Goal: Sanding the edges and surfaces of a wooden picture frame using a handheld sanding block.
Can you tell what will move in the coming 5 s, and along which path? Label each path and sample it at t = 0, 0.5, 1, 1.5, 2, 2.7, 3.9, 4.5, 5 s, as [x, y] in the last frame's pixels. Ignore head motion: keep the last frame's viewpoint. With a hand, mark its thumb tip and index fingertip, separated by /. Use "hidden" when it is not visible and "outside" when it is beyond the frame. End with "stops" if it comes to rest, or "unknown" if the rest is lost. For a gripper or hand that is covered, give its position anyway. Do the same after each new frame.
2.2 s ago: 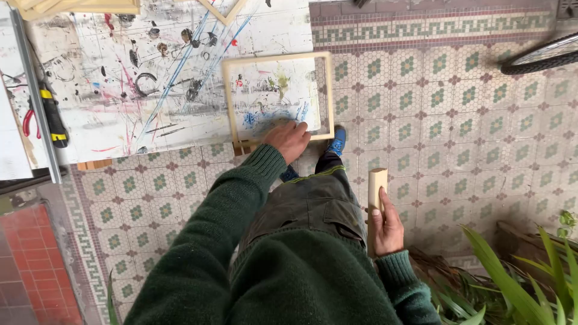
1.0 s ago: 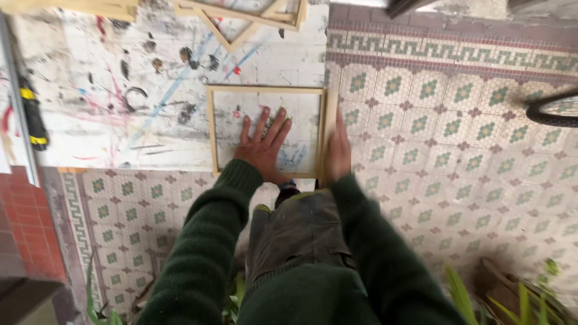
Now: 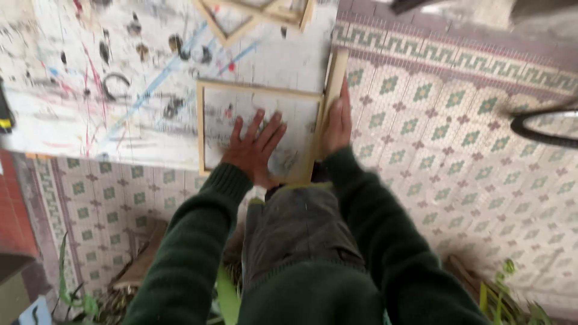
long wooden sanding block: [331, 99] [324, 133] [315, 178] [312, 186] [310, 194] [330, 94] [311, 177] [320, 111] [323, 124]
left hand: [281, 190]/[283, 124] [276, 184]/[280, 119] [277, 190]/[279, 125] [278, 188]/[279, 123] [279, 188]/[279, 123] [271, 190]/[278, 127] [276, 191]/[277, 125] [274, 193]/[276, 123] [270, 187]/[276, 123]
right hand: [340, 103]/[342, 80] [332, 140]/[336, 119] [316, 178]/[326, 163] [324, 182]/[327, 161] [325, 165]/[329, 142] [338, 97]/[343, 72] [314, 174]/[320, 151] [315, 123]/[326, 99] [317, 132]/[320, 111]

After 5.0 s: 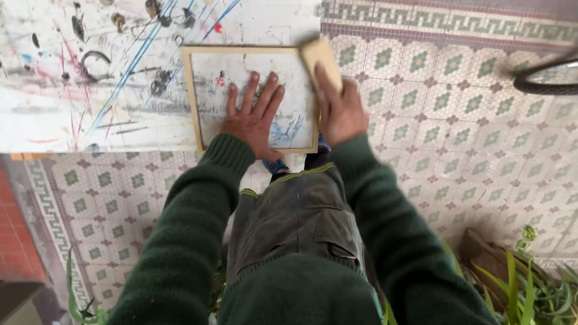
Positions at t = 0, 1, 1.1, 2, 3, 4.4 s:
long wooden sanding block: [328, 81] [316, 103] [327, 151] [323, 160] [325, 174] [326, 173]
right hand: [323, 91]/[323, 68] [310, 119]/[308, 94] [324, 163]/[320, 143] [320, 169]/[320, 150] [318, 178]/[316, 156] [318, 179]/[319, 158]

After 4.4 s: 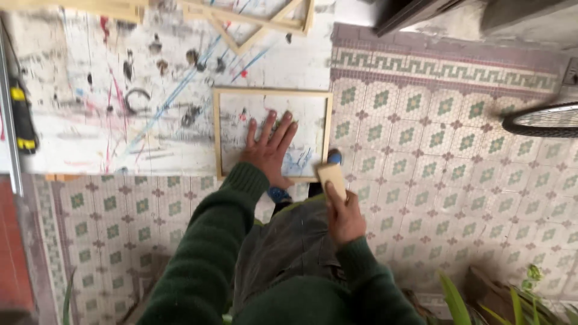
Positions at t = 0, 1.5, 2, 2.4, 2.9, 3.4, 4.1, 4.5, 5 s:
long wooden sanding block: [335, 194] [333, 158] [337, 153] [334, 192] [328, 191] [327, 183] [334, 86] [333, 82] [336, 90]
right hand: [328, 200]/[329, 180] [327, 166]/[329, 149] [331, 164]/[334, 144] [324, 198]/[332, 175] [323, 193]/[330, 175] [325, 179]/[331, 160] [335, 102]/[341, 79] [336, 91]/[339, 69] [338, 91]/[339, 73]

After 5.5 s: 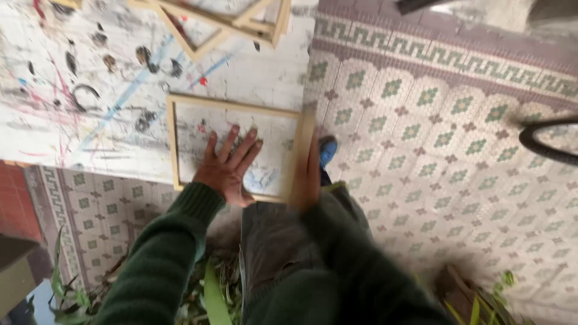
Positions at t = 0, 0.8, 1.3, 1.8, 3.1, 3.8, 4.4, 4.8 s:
light wooden picture frame: [234, 149] [230, 148] [229, 148] [233, 153] [225, 141] [248, 131] [255, 145] [255, 145]
long wooden sanding block: [302, 160] [311, 110] [303, 124] [291, 174] [318, 324] [322, 282] [313, 176] [308, 183]
left hand: [252, 203]/[257, 143] [246, 208]/[256, 142] [251, 206]/[253, 140] [254, 208]/[257, 146] [160, 154]/[168, 147] [255, 189]/[259, 184] [263, 215]/[275, 156] [259, 215]/[273, 156]
right hand: [314, 117]/[322, 90] [319, 114]/[324, 89] [304, 133]/[319, 105] [290, 180]/[305, 156] [311, 324]/[333, 317] [321, 281]/[346, 263] [324, 166]/[310, 159] [317, 171]/[306, 160]

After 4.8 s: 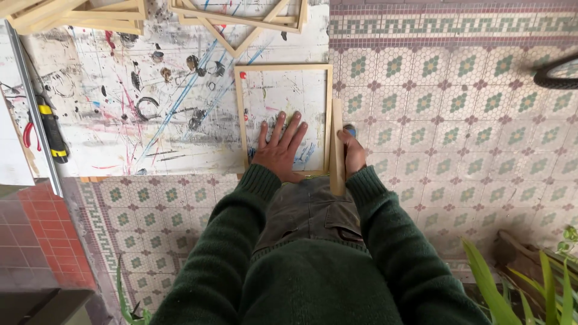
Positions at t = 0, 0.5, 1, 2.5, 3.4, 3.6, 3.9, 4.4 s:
long wooden sanding block: [337, 147] [349, 131] [334, 112] [327, 167] [325, 150] [322, 149] [330, 180] [329, 186]
right hand: [342, 132]/[330, 129] [339, 128]/[355, 111] [333, 106]/[340, 81] [325, 161]/[331, 139] [320, 159]/[326, 137] [315, 153]/[316, 132] [323, 180]/[324, 162] [324, 185]/[323, 167]

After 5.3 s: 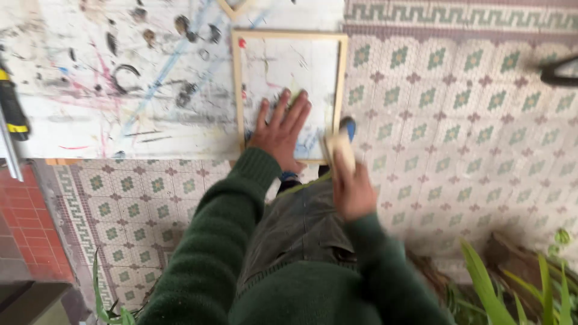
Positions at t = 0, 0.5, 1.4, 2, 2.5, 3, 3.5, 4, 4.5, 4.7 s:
long wooden sanding block: [345, 167] [344, 176] [345, 147] [347, 112] [345, 85] [349, 70] [357, 66] [350, 78] [346, 105] [350, 142]
right hand: [335, 174]/[339, 152] [336, 172]/[339, 150] [337, 155]/[339, 130] [343, 123]/[343, 98] [340, 99]/[341, 70] [342, 76]/[346, 50] [350, 79]/[354, 55] [342, 93]/[347, 65] [343, 120]/[350, 95] [343, 151]/[342, 127]

